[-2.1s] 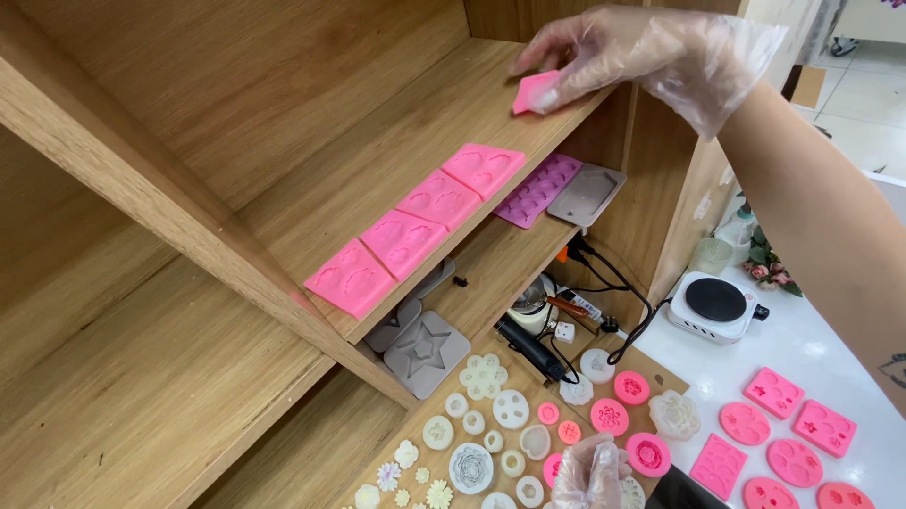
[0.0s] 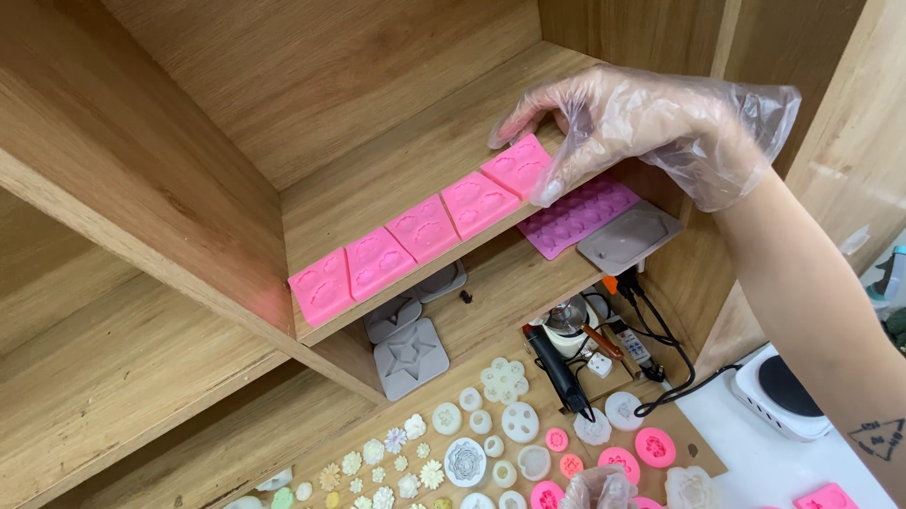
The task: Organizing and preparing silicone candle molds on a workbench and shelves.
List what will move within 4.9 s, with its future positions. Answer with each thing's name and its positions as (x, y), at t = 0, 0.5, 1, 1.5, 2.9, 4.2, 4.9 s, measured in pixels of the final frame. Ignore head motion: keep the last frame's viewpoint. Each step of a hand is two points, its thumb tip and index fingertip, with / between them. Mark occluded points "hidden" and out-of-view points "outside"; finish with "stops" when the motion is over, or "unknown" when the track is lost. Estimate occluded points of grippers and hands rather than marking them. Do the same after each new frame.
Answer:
pink rectangular silicone mold: (520, 167) (522, 168) (547, 170) (547, 170) hidden hidden hidden
right hand: (549, 198)/(502, 143) (553, 202)/(501, 144) (583, 129)/(542, 94) outside outside outside outside

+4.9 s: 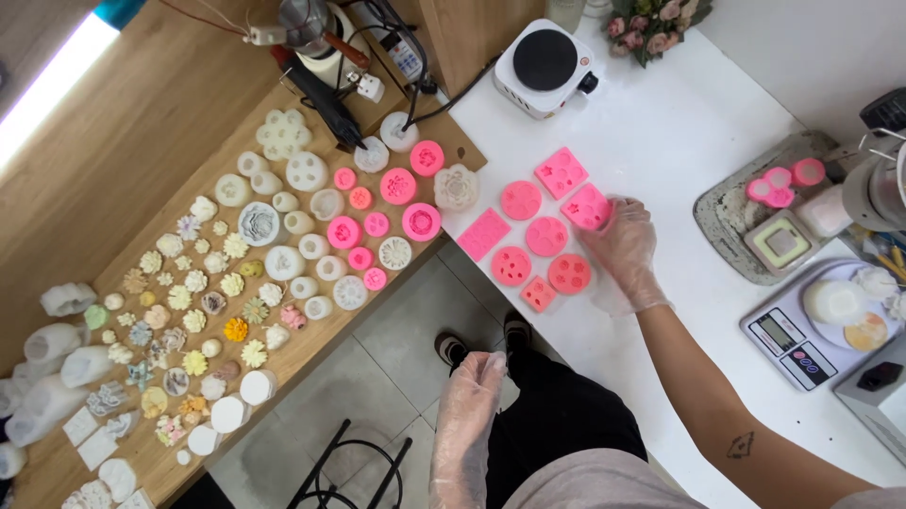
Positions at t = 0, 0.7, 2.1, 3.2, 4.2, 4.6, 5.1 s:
pink square flower mold: (586, 209) (641, 214) outside outside outside hidden hidden
left hand: (500, 359)/(498, 363) (470, 346)/(472, 346) (127, 335)/(87, 331) (205, 309)/(171, 296) (250, 301)/(228, 282) (300, 263)/(318, 247) (563, 343)/(556, 348)
right hand: (574, 228)/(611, 200) (619, 238)/(676, 201) outside outside outside (178, 48)/outside (597, 241)/(615, 232)

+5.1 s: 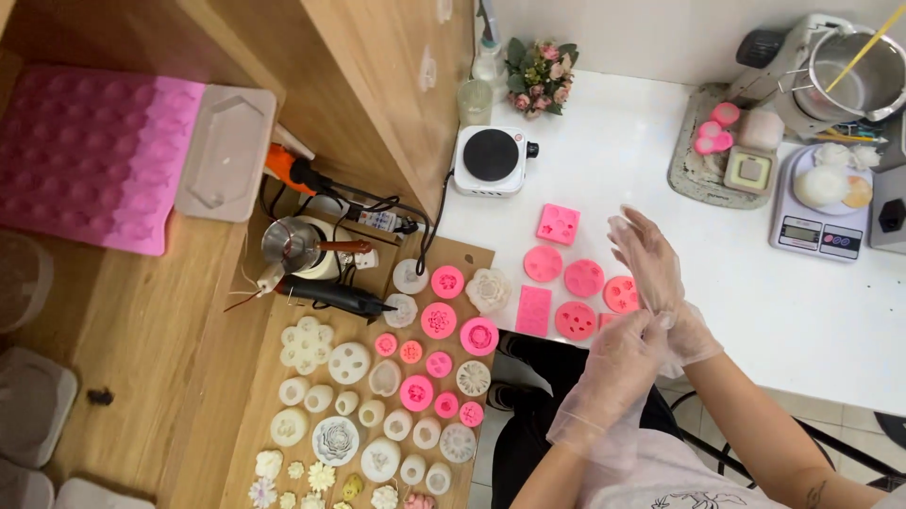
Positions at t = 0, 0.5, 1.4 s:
pink square flower mold: (558, 225) (558, 225) (577, 230)
left hand: (666, 319)/(657, 329) (630, 309)/(619, 317) (540, 351)/(546, 355)
right hand: (622, 226)/(623, 213) (582, 242)/(598, 190) (586, 254)/(580, 208)

